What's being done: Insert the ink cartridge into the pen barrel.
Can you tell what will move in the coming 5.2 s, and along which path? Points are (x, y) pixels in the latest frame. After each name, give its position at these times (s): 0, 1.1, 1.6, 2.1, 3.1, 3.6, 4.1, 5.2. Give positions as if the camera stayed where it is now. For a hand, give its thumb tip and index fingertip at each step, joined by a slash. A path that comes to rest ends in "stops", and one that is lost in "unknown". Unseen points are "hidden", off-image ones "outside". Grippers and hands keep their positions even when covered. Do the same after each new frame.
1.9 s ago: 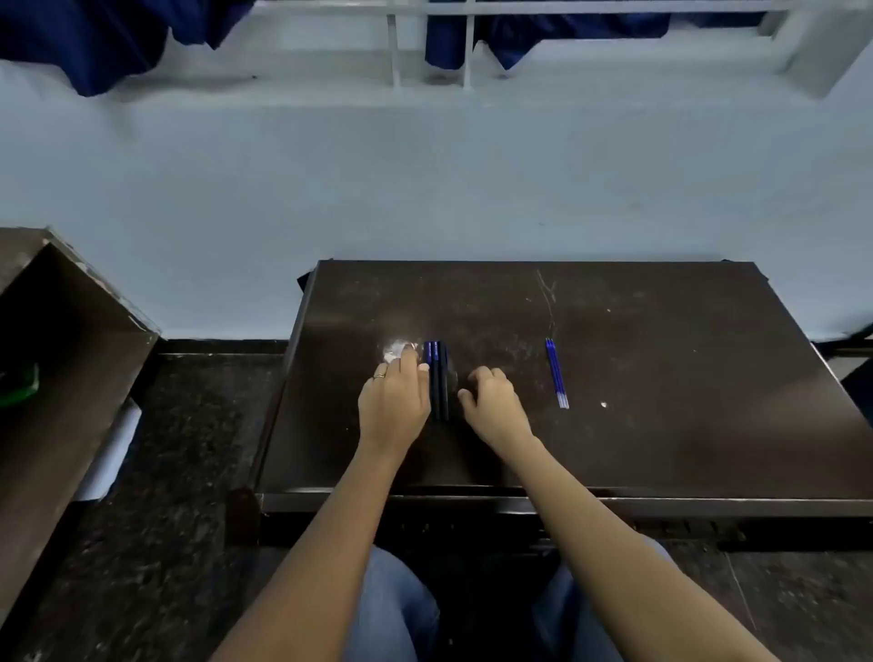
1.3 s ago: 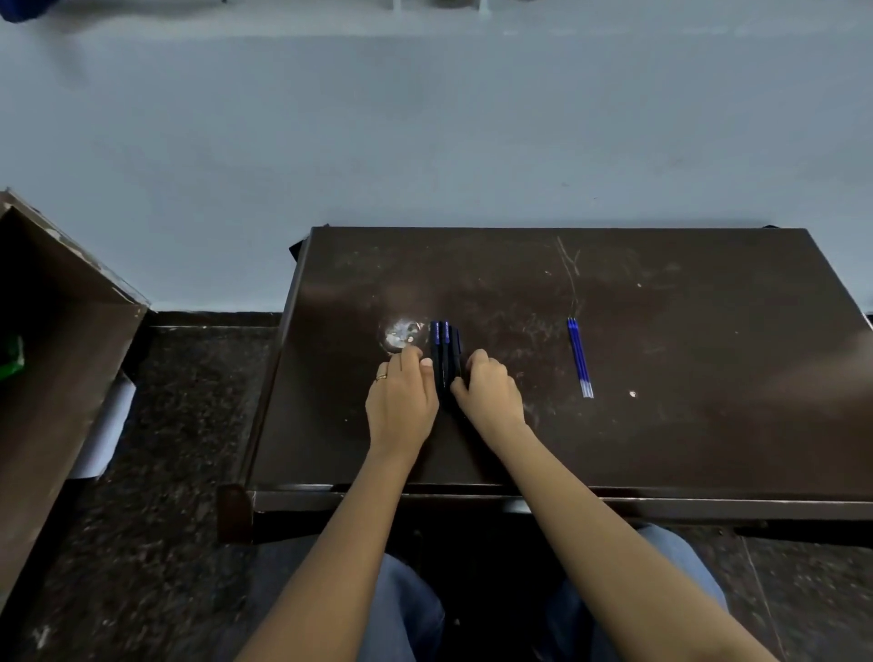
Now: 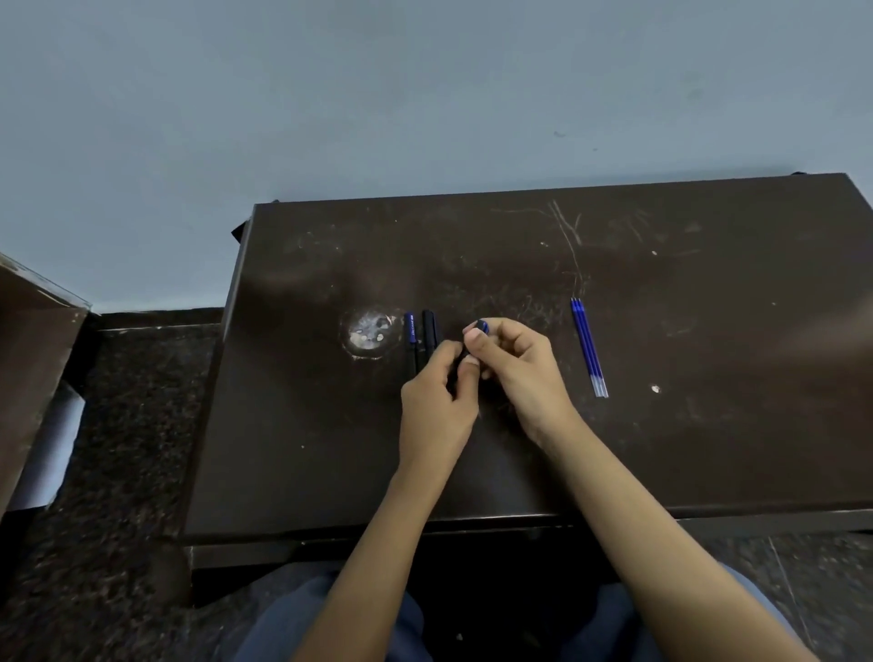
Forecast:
black pen barrel: (454, 374) (455, 350) (471, 344) (468, 357) (461, 354) (460, 356) (441, 350) hidden
black pen cap: (476, 333) (472, 387) stops
blue-tipped pen grip section: hidden hidden (484, 323) (480, 327) (473, 328) (478, 327) (478, 330) (479, 354)
blue ink cartridge: hidden hidden hidden hidden hidden hidden (448, 325) (428, 249)
left hand: (472, 357)/(481, 361) (454, 347)/(449, 318) (469, 341)/(490, 375) (459, 344)/(475, 369) (450, 344)/(468, 358) (452, 346)/(470, 352) (430, 343)/(449, 344) (435, 339)/(457, 338)
right hand: (472, 334)/(463, 334) (470, 325)/(459, 345) (476, 325)/(461, 329) (476, 331)/(470, 317) (468, 333)/(459, 316) (465, 336)/(465, 320) (482, 343)/(482, 322) (443, 252)/(435, 249)

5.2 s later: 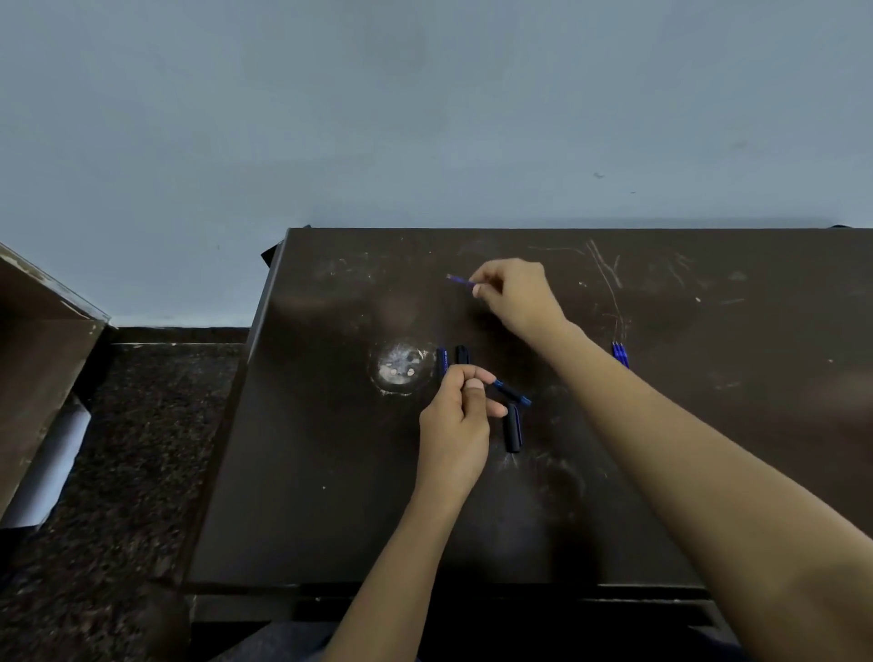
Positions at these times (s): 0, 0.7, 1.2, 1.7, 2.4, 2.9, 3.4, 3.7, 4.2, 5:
black pen barrel: hidden hidden hidden hidden hidden hidden (504, 382) (501, 381) (486, 376) (511, 376)
blue-tipped pen grip section: (511, 393) (511, 393) (511, 393) (511, 393) (511, 393) (511, 393) (511, 393) (511, 393) (504, 386) (563, 332)
blue ink cartridge: (467, 283) (460, 301) (460, 300) (487, 297) stops
blue ink cartridge: (615, 351) (615, 351) (615, 351) (615, 351) (627, 375) (631, 342) (610, 352) (586, 356) (534, 369) (590, 367)
left hand: (473, 378)/(497, 379) (471, 378)/(494, 381) (472, 376)/(495, 378) (473, 375)/(498, 379) (473, 375)/(497, 376) (489, 381)/(508, 388) (497, 375)/(525, 385) (495, 377)/(522, 385) (482, 371)/(503, 361) (503, 372)/(524, 363)
right hand: (480, 286)/(471, 283) (473, 299)/(463, 290) (473, 299)/(465, 291) (526, 303)/(520, 283) (620, 393)/(636, 398) (620, 357)/(622, 368) (567, 332)/(563, 329) (536, 347)/(528, 347) (517, 395)/(506, 372) (553, 336)/(550, 328)

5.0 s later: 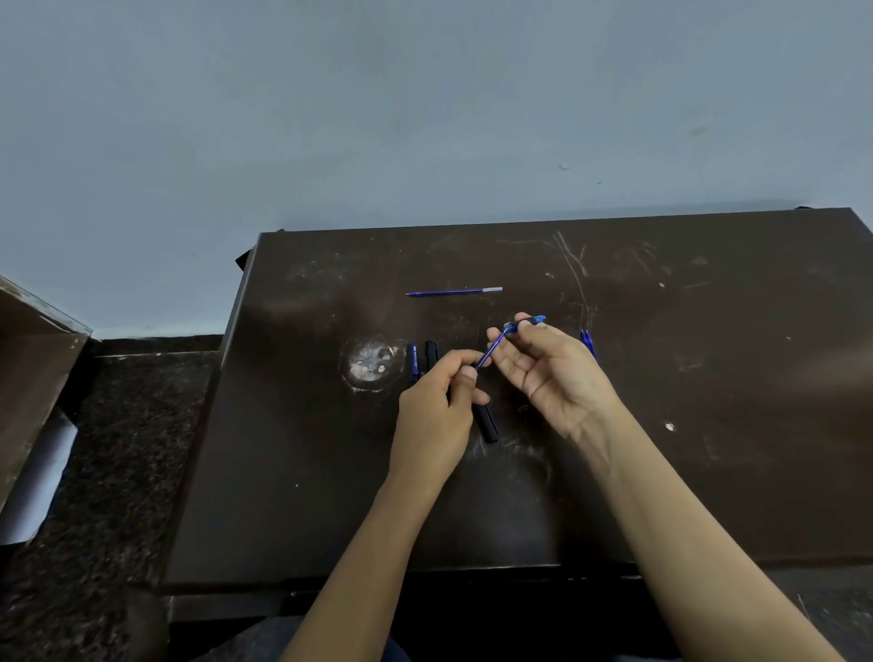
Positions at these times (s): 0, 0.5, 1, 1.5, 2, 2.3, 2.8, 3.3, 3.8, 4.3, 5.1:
black pen barrel: (475, 367) (475, 364) (469, 366) (472, 363) (470, 363) (476, 363) (487, 364) (501, 356) (499, 365) (499, 360) (483, 354)
blue-tipped pen grip section: (527, 322) (526, 318) (518, 318) (495, 334) (491, 334) (499, 335) (506, 338) (514, 335) (514, 340) (508, 333) (498, 328)
left hand: (467, 364)/(487, 354) (468, 360)/(487, 351) (461, 358)/(473, 358) (463, 359)/(473, 373) (458, 360)/(473, 376) (482, 362)/(483, 375) (472, 358)/(491, 370) (496, 359)/(498, 363) (488, 360)/(506, 370) (493, 356)/(527, 381) (477, 353)/(496, 380)
right hand: (516, 327)/(512, 319) (515, 322)/(509, 315) (505, 330)/(495, 318) (484, 347)/(471, 344) (475, 340)/(480, 346) (477, 343)/(495, 358) (492, 341)/(481, 353) (506, 338)/(500, 334) (504, 341)/(506, 342) (509, 330)/(488, 342) (487, 335)/(479, 336)

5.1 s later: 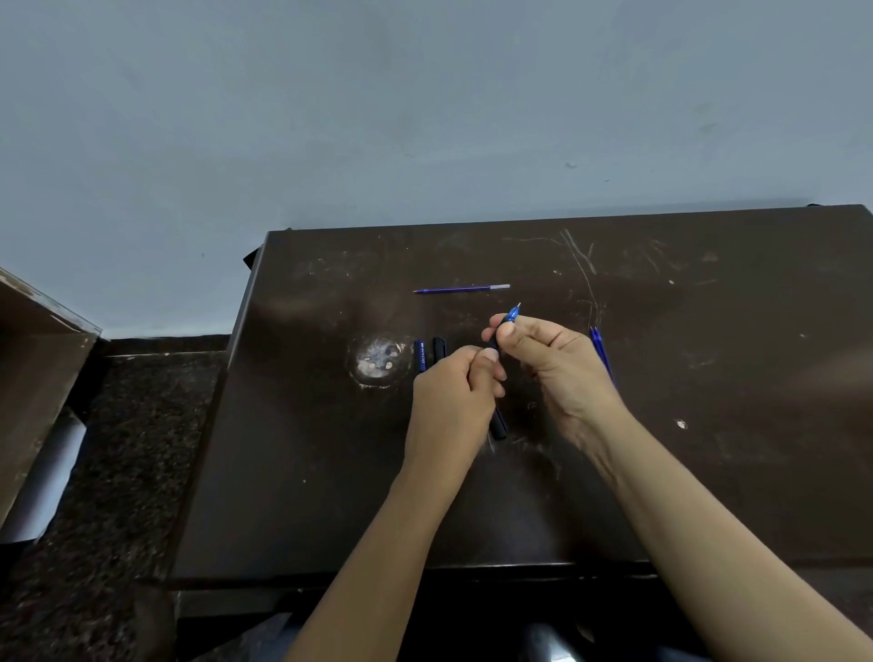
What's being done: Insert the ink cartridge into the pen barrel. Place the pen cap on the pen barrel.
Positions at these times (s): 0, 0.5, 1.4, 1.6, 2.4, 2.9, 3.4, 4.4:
black pen barrel: (491, 348) (475, 352) (486, 364) (484, 365) (505, 382) (524, 414) (524, 407) hidden
black pen cap: (499, 424) (502, 400) (500, 343) (499, 345) (506, 348) (515, 357) (511, 348) (514, 341)
blue-tipped pen grip section: (506, 322) (487, 335) hidden hidden hidden hidden hidden hidden
left hand: (485, 347)/(504, 374) (471, 353)/(482, 350) (482, 363)/(492, 371) (482, 364)/(486, 373) (491, 379)/(501, 394) (485, 374)/(479, 367) (468, 378)/(463, 376) (431, 360)/(437, 368)
right hand: (496, 329)/(487, 331) (502, 406)/(501, 382) (501, 343)/(508, 323) (495, 345)/(505, 325) (491, 369)/(503, 370) (508, 375)/(525, 352) (511, 368)/(523, 351) (456, 394)/(461, 374)

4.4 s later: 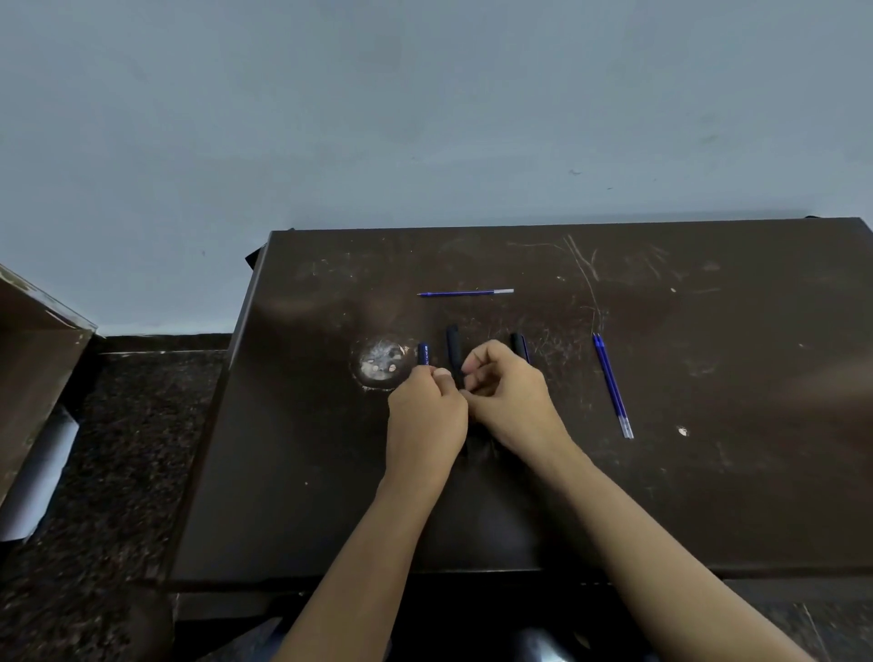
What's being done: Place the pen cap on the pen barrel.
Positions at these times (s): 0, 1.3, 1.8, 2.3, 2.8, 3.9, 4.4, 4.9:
black pen barrel: (458, 379) (460, 379) (456, 364) (458, 356) (496, 364) stops
black pen cap: (454, 344) (490, 348) (508, 343) (503, 400) hidden hidden hidden hidden
blue-tipped pen grip section: hidden hidden (464, 343) (469, 332) (513, 343) (516, 330) (515, 330) (515, 340)
left hand: (436, 363)/(441, 372) (483, 364)/(482, 380) (459, 359)/(472, 375) (460, 351)/(467, 353) (493, 361)/(506, 390) (490, 347)/(514, 370) (507, 355)/(512, 369) (493, 356)/(506, 368)
right hand: (461, 398)/(466, 378) (480, 345)/(470, 338) (509, 351)/(520, 344) (475, 412)/(484, 400) (493, 345)/(486, 349) (501, 339)/(495, 343) (504, 340)/(488, 325) (498, 351)/(489, 336)

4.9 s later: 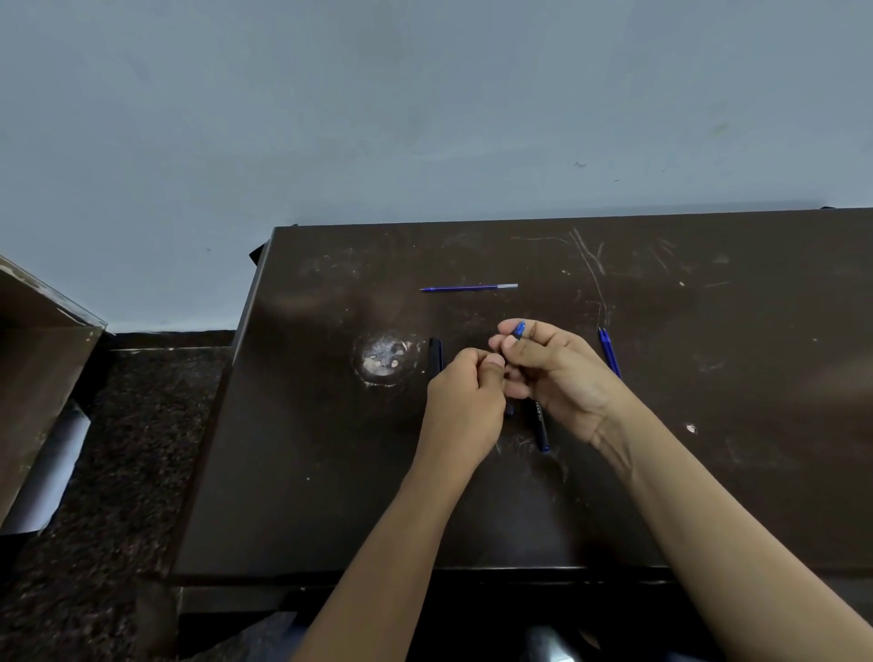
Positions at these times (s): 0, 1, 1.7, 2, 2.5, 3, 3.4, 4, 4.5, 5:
black pen barrel: (503, 358) (480, 370) (439, 358) (447, 359) (477, 363) hidden hidden hidden hidden (455, 362)
blue-tipped pen grip section: (517, 334) (543, 316) (478, 390) (482, 389) (488, 388) stops
blue ink cartridge: hidden (499, 347) (451, 335) (457, 333) (497, 326) (454, 297) (452, 301) (446, 291) (465, 291) (465, 291)
left hand: (495, 351)/(509, 363) (473, 361)/(489, 365) (430, 357)/(445, 357) (438, 356)/(454, 352) (471, 358)/(486, 363) (463, 365)/(472, 363) (462, 365)/(475, 363) (464, 365)/(473, 360) (459, 363)/(468, 363) (457, 362)/(470, 359)
right hand: (500, 346)/(491, 331) (537, 317)/(539, 300) (488, 388)/(485, 380) (478, 374)/(468, 369) (491, 335)/(485, 325) (469, 294)/(457, 291) (464, 297)/(457, 284) (455, 286)/(453, 281) (509, 274)/(510, 276) (602, 386)/(618, 387)

